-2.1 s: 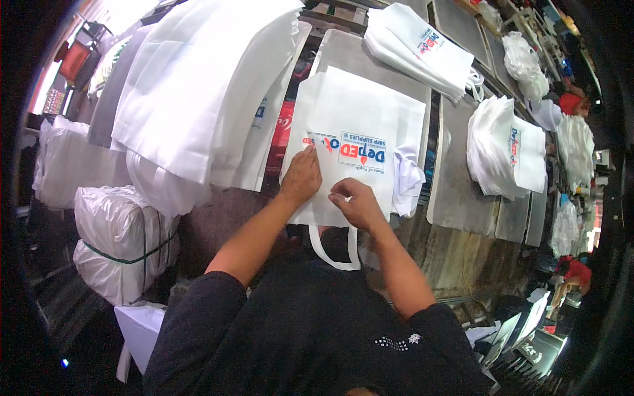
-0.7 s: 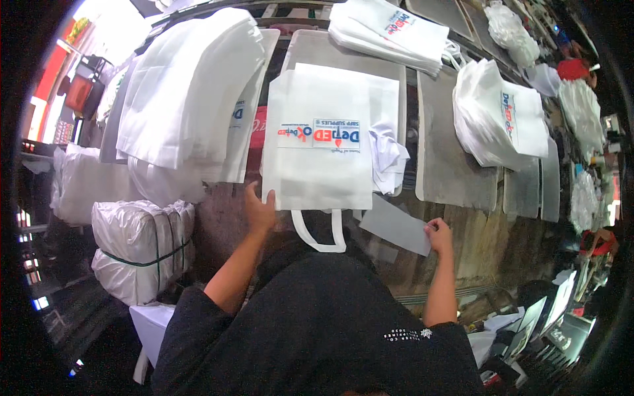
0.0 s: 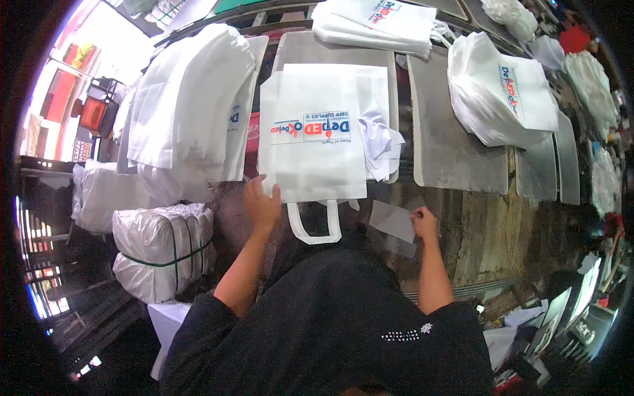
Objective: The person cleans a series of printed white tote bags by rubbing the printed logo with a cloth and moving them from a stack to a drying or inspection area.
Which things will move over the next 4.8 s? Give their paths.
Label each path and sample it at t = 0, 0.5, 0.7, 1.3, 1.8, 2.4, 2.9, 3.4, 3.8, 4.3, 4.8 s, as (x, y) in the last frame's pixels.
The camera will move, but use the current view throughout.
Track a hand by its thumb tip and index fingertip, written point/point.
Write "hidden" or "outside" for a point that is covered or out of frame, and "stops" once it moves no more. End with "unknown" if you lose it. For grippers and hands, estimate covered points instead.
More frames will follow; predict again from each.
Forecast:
white printed tote bag: (313, 135) (313, 135) (313, 135) (313, 135) (311, 133) (351, 81) outside (382, 9) stops
white wiping cloth: (380, 144) (380, 144) (380, 144) (380, 144) (380, 144) (380, 144) (380, 144) (380, 144) (380, 144) (381, 148) (450, 177)
translucent film sheet: (392, 221) (421, 237) (432, 214) (401, 236) hidden hidden hidden hidden hidden hidden hidden
left hand: (275, 185)/(264, 175) (332, 165)/(331, 140) (334, 166)/(334, 141) (271, 192)/(266, 192) (266, 178)/(265, 176) (311, 138)/(312, 110) (394, 13)/(393, 16) (362, 9)/(346, 12) (335, 19)/(328, 16) (345, 22)/(346, 21) (301, 28)/(290, 7)
right hand: (412, 215)/(416, 210) (443, 234)/(448, 230) (459, 232)/(465, 231) (417, 236)/(430, 236) (353, 182)/(364, 180) (435, 132)/(440, 122) (468, 83)/(469, 81) (466, 148)/(467, 151) (412, 151)/(418, 147) (394, 171)/(395, 163) (456, 193)/(462, 192)

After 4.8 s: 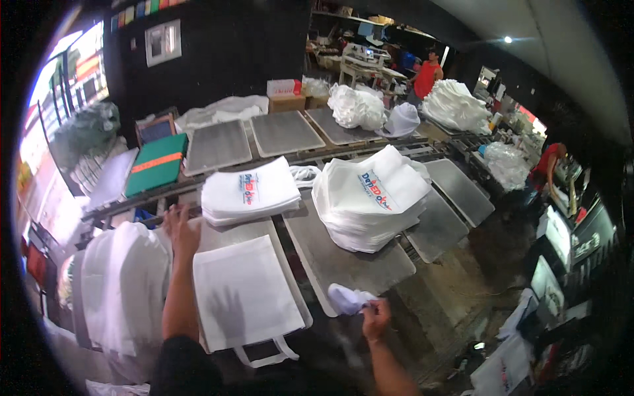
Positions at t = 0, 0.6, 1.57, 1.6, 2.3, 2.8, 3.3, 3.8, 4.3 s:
white printed tote bag: (107, 289) (103, 288) (251, 276) (251, 282) (242, 308) stops
white wiping cloth: (352, 299) (386, 319) (347, 369) (348, 371) (289, 303) (286, 285) (283, 291) (279, 306) (261, 301)
translucent film sheet: hidden hidden (258, 260) (257, 270) (244, 307) stops
left hand: (194, 223)/(181, 205) (113, 289)/(111, 289) (207, 295)/(211, 293) (209, 300)/(212, 298) (268, 321)/(253, 302) (266, 324)/(248, 302) (264, 322)/(242, 300) (252, 327)/(234, 303) (248, 325)/(219, 304)
right hand: (365, 306)/(369, 302) (420, 307)/(416, 304) (372, 350)/(375, 350) (370, 351)/(372, 351) (263, 304)/(263, 299) (260, 291)/(262, 289) (257, 299)/(257, 296) (250, 305)/(255, 303) (235, 306)/(241, 305)

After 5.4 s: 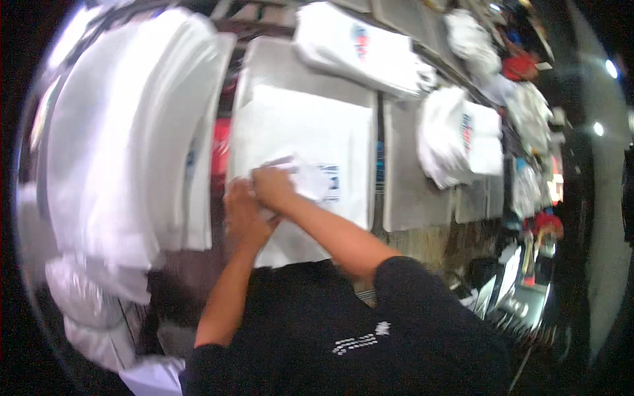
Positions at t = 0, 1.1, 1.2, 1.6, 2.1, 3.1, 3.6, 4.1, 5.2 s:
white wiping cloth: (305, 178) (305, 187) (325, 183) (301, 191) (334, 187) (339, 182) (312, 177) (304, 186) (355, 149)
right hand: (250, 187)/(256, 179) (262, 184)/(265, 179) (288, 180)/(289, 176) (259, 190)/(264, 183) (286, 175)/(291, 169) (311, 191)/(310, 185) (283, 187)/(286, 184) (272, 196)/(274, 191) (334, 151)/(333, 144)

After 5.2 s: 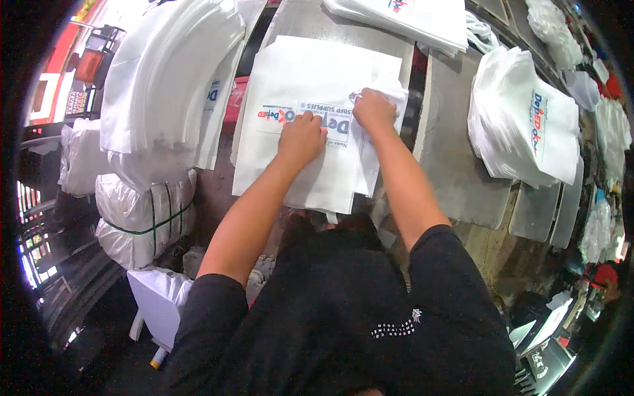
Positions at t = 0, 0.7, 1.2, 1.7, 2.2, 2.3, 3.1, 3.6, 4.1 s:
white wiping cloth: (388, 104) (383, 118) (377, 130) (377, 128) (372, 134) (364, 135) (307, 156) (376, 233) (340, 229)
translucent film sheet: (309, 121) (304, 118) (318, 118) (322, 124) (319, 126) (312, 127) (300, 139) (356, 232) hidden
left hand: (324, 131)/(315, 124) (324, 117)/(326, 111) (297, 135)/(301, 122) (307, 158)/(310, 130) (305, 159)/(306, 131) (301, 154)/(297, 126) (273, 137)/(270, 127) (245, 163)/(240, 157) (274, 164)/(281, 160)
right hand: (361, 101)/(364, 96) (364, 120)/(366, 106) (350, 136)/(351, 126) (335, 140)/(344, 138) (325, 141)/(332, 142) (316, 145)/(325, 144) (294, 174)/(299, 167) (393, 258)/(402, 252) (344, 237)/(357, 227)

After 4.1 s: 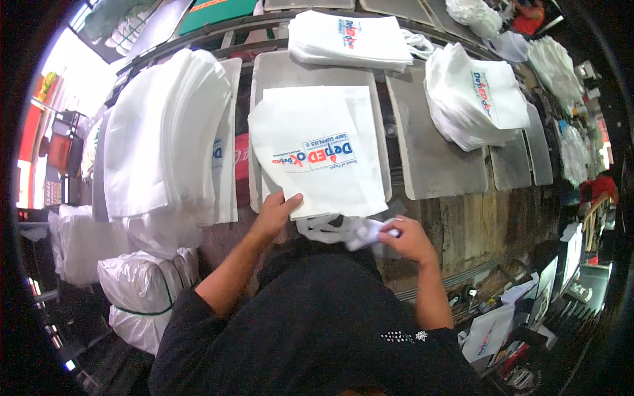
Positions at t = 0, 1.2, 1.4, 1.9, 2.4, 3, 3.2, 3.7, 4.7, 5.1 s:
white printed tote bag: (317, 155) (316, 154) (316, 154) (322, 158) (491, 293) (490, 336) (481, 341) (491, 334) stops
white printed tote bag: (141, 141) (141, 141) (141, 141) (141, 141) (141, 141) (141, 141) (141, 141) (136, 135) (323, 149) (323, 161)
white wiping cloth: (371, 233) (392, 173) (387, 181) (372, 240) (456, 331) (430, 354) (433, 360) (493, 270) (409, 231) (430, 185)
left hand: (301, 195)/(303, 193) (336, 185)/(317, 159) (311, 185)/(286, 161) (284, 212)/(272, 212) (450, 281)/(450, 273) (363, 247)/(366, 231) (304, 224)/(297, 206) (159, 164)/(149, 159) (265, 195)/(269, 190) (329, 183)/(323, 157)
right hand: (379, 237)/(384, 227) (399, 175)/(398, 168) (388, 191)/(389, 181) (373, 204)/(380, 202) (487, 333)/(484, 330) (466, 360)/(464, 364) (482, 339)/(483, 343) (512, 271)/(513, 271) (454, 192)/(456, 188) (456, 169)/(465, 152)

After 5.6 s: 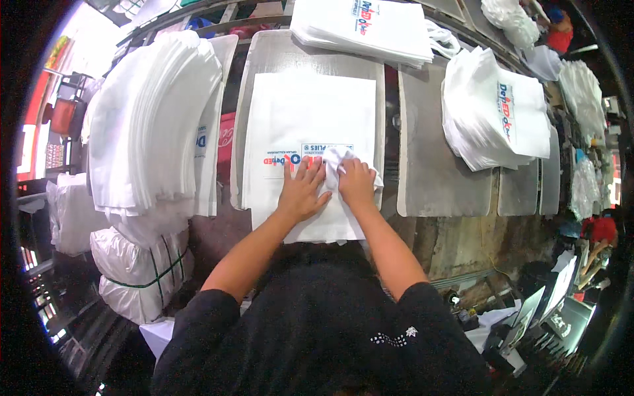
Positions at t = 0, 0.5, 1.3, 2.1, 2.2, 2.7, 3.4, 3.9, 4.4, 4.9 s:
white wiping cloth: (342, 163) (348, 158) (338, 172) (343, 153) (332, 176) (332, 155) (317, 170) (310, 149) (353, 182) (444, 342)
left hand: (330, 190)/(323, 166) (333, 174)/(328, 148) (327, 178)/(325, 145) (327, 181)/(325, 145) (326, 181)/(325, 146) (326, 184)/(319, 148) (305, 186)/(291, 155) (302, 184)/(287, 154) (290, 170)/(280, 141) (291, 166)/(279, 137)
right hand: (342, 167)/(346, 160) (345, 155)/(348, 152) (334, 170)/(348, 161) (341, 161)/(348, 155) (337, 174)/(344, 167) (330, 165)/(334, 156) (317, 169)/(319, 162) (302, 157)/(306, 149) (365, 186)/(370, 179) (450, 342)/(445, 345)

